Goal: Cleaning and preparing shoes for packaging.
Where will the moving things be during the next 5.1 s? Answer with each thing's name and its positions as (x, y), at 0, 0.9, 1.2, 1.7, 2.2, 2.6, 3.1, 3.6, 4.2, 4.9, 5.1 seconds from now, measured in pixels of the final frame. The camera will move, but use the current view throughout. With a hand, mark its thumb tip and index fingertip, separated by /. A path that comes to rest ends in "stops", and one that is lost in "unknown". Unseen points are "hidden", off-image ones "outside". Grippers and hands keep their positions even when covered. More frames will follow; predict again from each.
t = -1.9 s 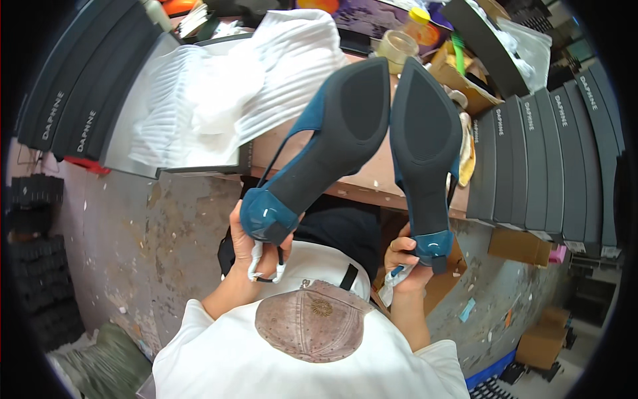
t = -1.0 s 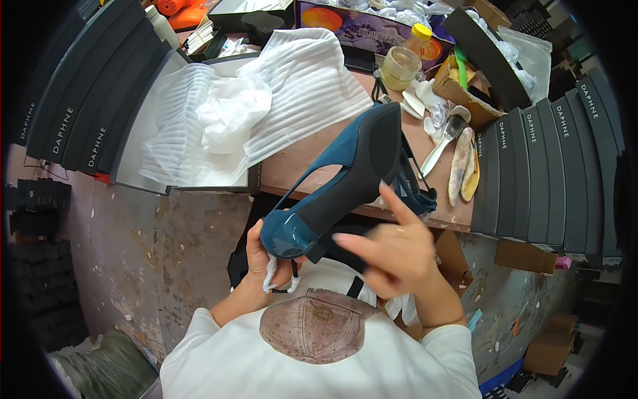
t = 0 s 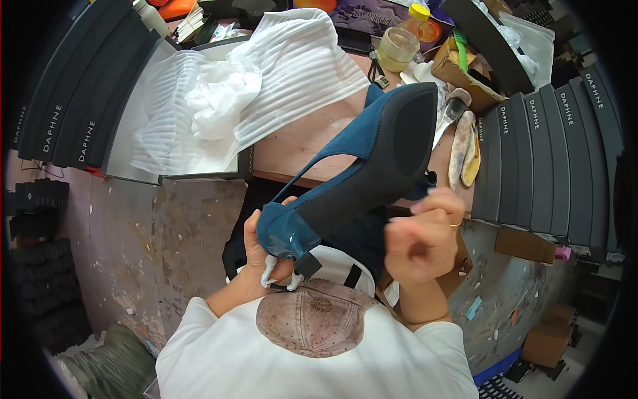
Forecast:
teal slingback shoe: (354, 175) (210, 122) (162, 136) (173, 122) (174, 127) (189, 124) (186, 114) (225, 121) (284, 136) (248, 131) (242, 134)
large black sponge: hidden (252, 13) (252, 13) (255, 7) (258, 1) (267, 24) outside (340, 70) (363, 44) (249, 15) (253, 77)
small black sponge: hidden outside (244, 5) (221, 8) (222, 26) stops
left hand: (252, 202)/(294, 196) (197, 200)/(252, 184) (148, 176)/(199, 160) (152, 162)/(194, 140) (152, 161)/(196, 142) (164, 157)/(205, 147) (160, 157)/(207, 151) (204, 158)/(248, 155) (244, 177)/(287, 184) (218, 145)/(272, 157) (220, 139)/(261, 144)
right hand: (390, 222)/(399, 219) outside (257, 20)/outside (217, 20)/(232, 4) (274, 19)/outside (285, 41)/(272, 23) outside (344, 96)/(325, 57) (375, 93)/(358, 50) (289, 54)/(259, 21) (268, 132)/(239, 89)

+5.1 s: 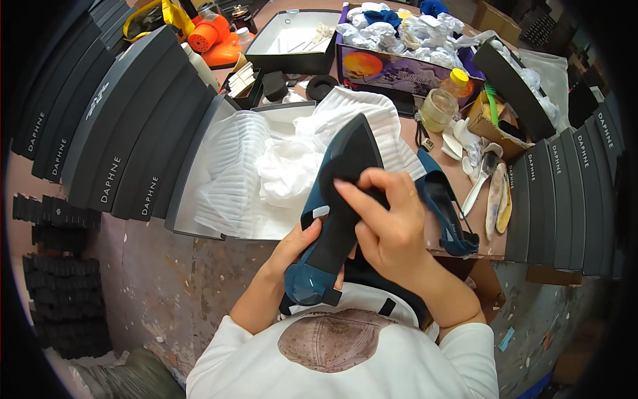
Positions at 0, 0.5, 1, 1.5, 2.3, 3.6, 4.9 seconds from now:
teal slingback shoe: (329, 214) (347, 211) (345, 196) (344, 218) (274, 186) (335, 224) (288, 165)
large black sponge: (354, 180) (375, 188) (334, 227) (354, 189) (349, 231) (381, 153) (500, 278)
left hand: (312, 220)/(344, 223) (319, 208)/(349, 222) (314, 213)/(346, 222) (327, 212)/(357, 224) (292, 214)/(301, 181) (308, 251)/(341, 240) (310, 184)/(308, 150)
right hand: (362, 222)/(342, 189) (361, 235)/(350, 214) (355, 241)/(343, 221) (369, 216)/(352, 189) (356, 259)/(346, 233) (401, 183)/(379, 160) (512, 287)/(506, 254)

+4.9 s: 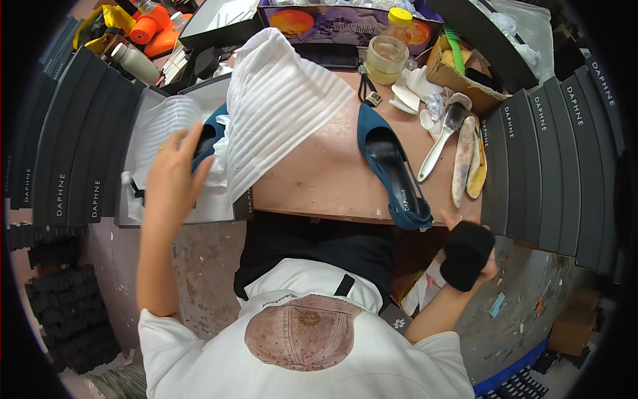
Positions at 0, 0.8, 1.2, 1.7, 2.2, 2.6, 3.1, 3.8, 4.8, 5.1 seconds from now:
teal slingback shoe: (207, 145) (193, 165) stops
teal slingback shoe: (391, 168) (367, 164) (364, 206) (360, 219) (345, 189) (341, 215) (321, 228) (304, 214) (303, 220) (323, 204)
large black sponge: (467, 255) (410, 81) (242, 53) (290, 44) (373, 43) (379, 188) (360, 186) (308, 229) (323, 170) (297, 241)
left hand: (213, 164)/(207, 128) (381, 227)/(363, 175) (366, 237)/(371, 193) (370, 224)/(371, 191) (322, 215)/(357, 204) (303, 236)/(338, 242) (284, 258)/(317, 262) (265, 249)/(305, 248) (259, 241)/(307, 244) (281, 207)/(314, 217)
right hand: (483, 268)/(474, 227) (412, 81)/(405, 53) (254, 50)/(251, 38) (245, 48)/(243, 41) (376, 29)/(368, 17) (397, 201)/(383, 172) (372, 207)/(355, 189) (340, 220)/(324, 203) (335, 192)/(324, 165) (316, 257)/(291, 242)

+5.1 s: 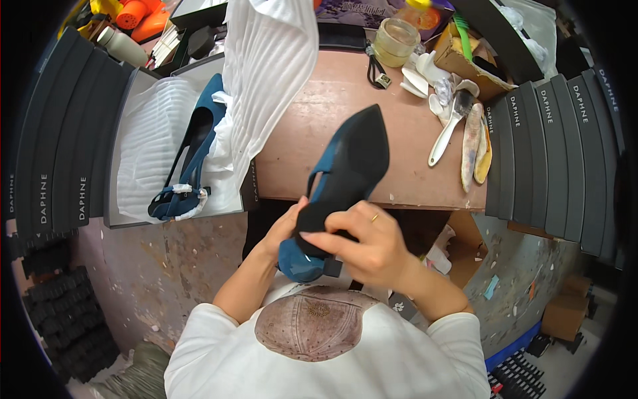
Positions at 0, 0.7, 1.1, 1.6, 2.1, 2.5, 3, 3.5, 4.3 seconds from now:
teal slingback shoe: (337, 190) (331, 203) (329, 173) (316, 166) (331, 165) (342, 177) (343, 213) (336, 212) (330, 195)
large black sponge: (319, 231) (340, 174) (352, 258) (353, 222) (427, 232) (349, 217) (374, 166) (378, 179) (393, 169)
left hand: (292, 195)/(328, 204) (304, 190)/(341, 205) (296, 171)/(337, 183) (296, 178)/(334, 185) (305, 181)/(347, 194) (300, 189)/(350, 199) (302, 241)/(337, 239) (295, 237)/(331, 244) (292, 215)/(327, 224)
right hand: (339, 247)/(315, 233) (345, 201)/(328, 184) (341, 241)/(333, 217) (350, 238)/(343, 211) (417, 242)/(419, 214) (369, 237)/(349, 220) (396, 181)/(379, 160) (410, 185)/(395, 168) (401, 193)/(391, 169)

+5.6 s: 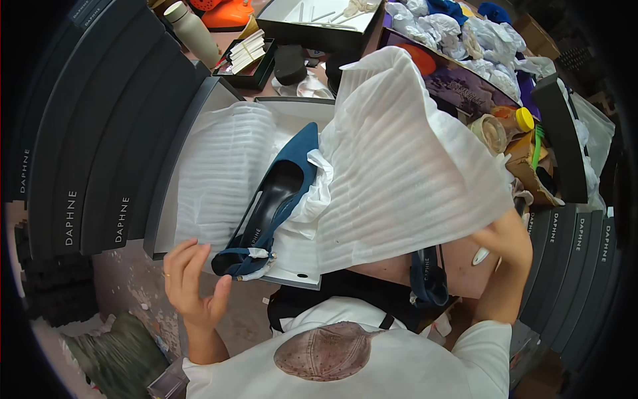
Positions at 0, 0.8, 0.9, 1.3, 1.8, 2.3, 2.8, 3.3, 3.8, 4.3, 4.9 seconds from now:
teal slingback shoe: (271, 202) (261, 299) (299, 306) (437, 283) (432, 257) (435, 245) (432, 240) (430, 260) stops
teal slingback shoe: (428, 269) (459, 266) (466, 269) (493, 291) (473, 255) (476, 267) stops
white foam toe insert: hidden (500, 196) (500, 196) (500, 196) (500, 196) (498, 187) (524, 192) (503, 237) (499, 241) (485, 241) (476, 230)
left hand: (238, 271)/(215, 251) outside/(192, 394) outside (427, 332)/(400, 357) (439, 322)/(422, 322) (448, 319)/(438, 316) (445, 318)/(443, 302) (464, 239)/(457, 245) (467, 233)/(463, 200) (457, 221)/(465, 201) (450, 242)/(454, 229)
right hand: (456, 225)/(454, 177) (442, 327)/(460, 319) (445, 330)/(463, 322) (464, 348)/(482, 341) (442, 312)/(455, 304) (493, 197)/(497, 189) (529, 197)/(531, 196) (495, 232)/(505, 221) (484, 241)/(482, 242) (465, 256)/(472, 238) (453, 230)/(455, 229)

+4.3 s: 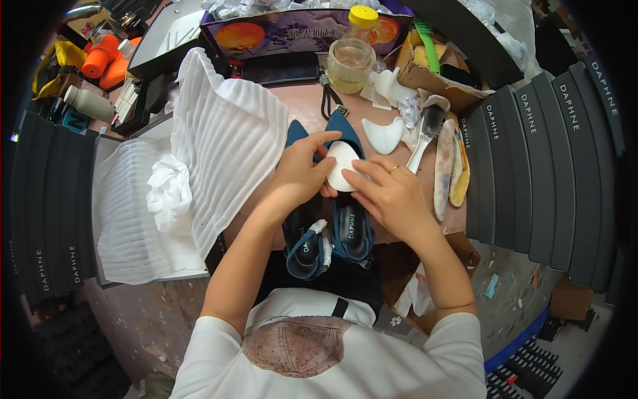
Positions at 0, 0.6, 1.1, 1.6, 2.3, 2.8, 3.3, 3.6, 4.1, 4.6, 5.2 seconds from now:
white foam toe insert: (392, 87) (392, 87) (392, 87) (382, 91) (301, 179) (294, 172) (305, 173) (305, 173) hidden hidden hidden
translucent plastic toe shaper: (383, 135) (383, 135) (383, 135) (383, 135) (383, 135) (383, 135) (382, 140) (341, 154) (344, 149) stops
translucent plastic toe shaper: hidden hidden hidden hidden (389, 91) (389, 91) (389, 91) (389, 91) (389, 91) (334, 156) hidden
left hand: (333, 161)/(338, 137) (339, 187)/(341, 171) (341, 192)/(337, 170) (341, 164)/(333, 135) (297, 197)/(285, 173) (297, 204)/(298, 178) (301, 178)/(299, 169) (286, 176)/(292, 166) (335, 149)/(339, 126) (319, 166)/(313, 135) (283, 176)/(277, 163)
right hand: (361, 194)/(351, 172) (351, 173)/(354, 172) (364, 141)/(362, 139) (403, 102)/(398, 103) (312, 204)/(309, 185) (309, 177)/(306, 170) (395, 132)/(390, 123) (350, 166)/(349, 160) (357, 138)/(351, 124) (333, 160)/(338, 126) (301, 166)/(295, 156)

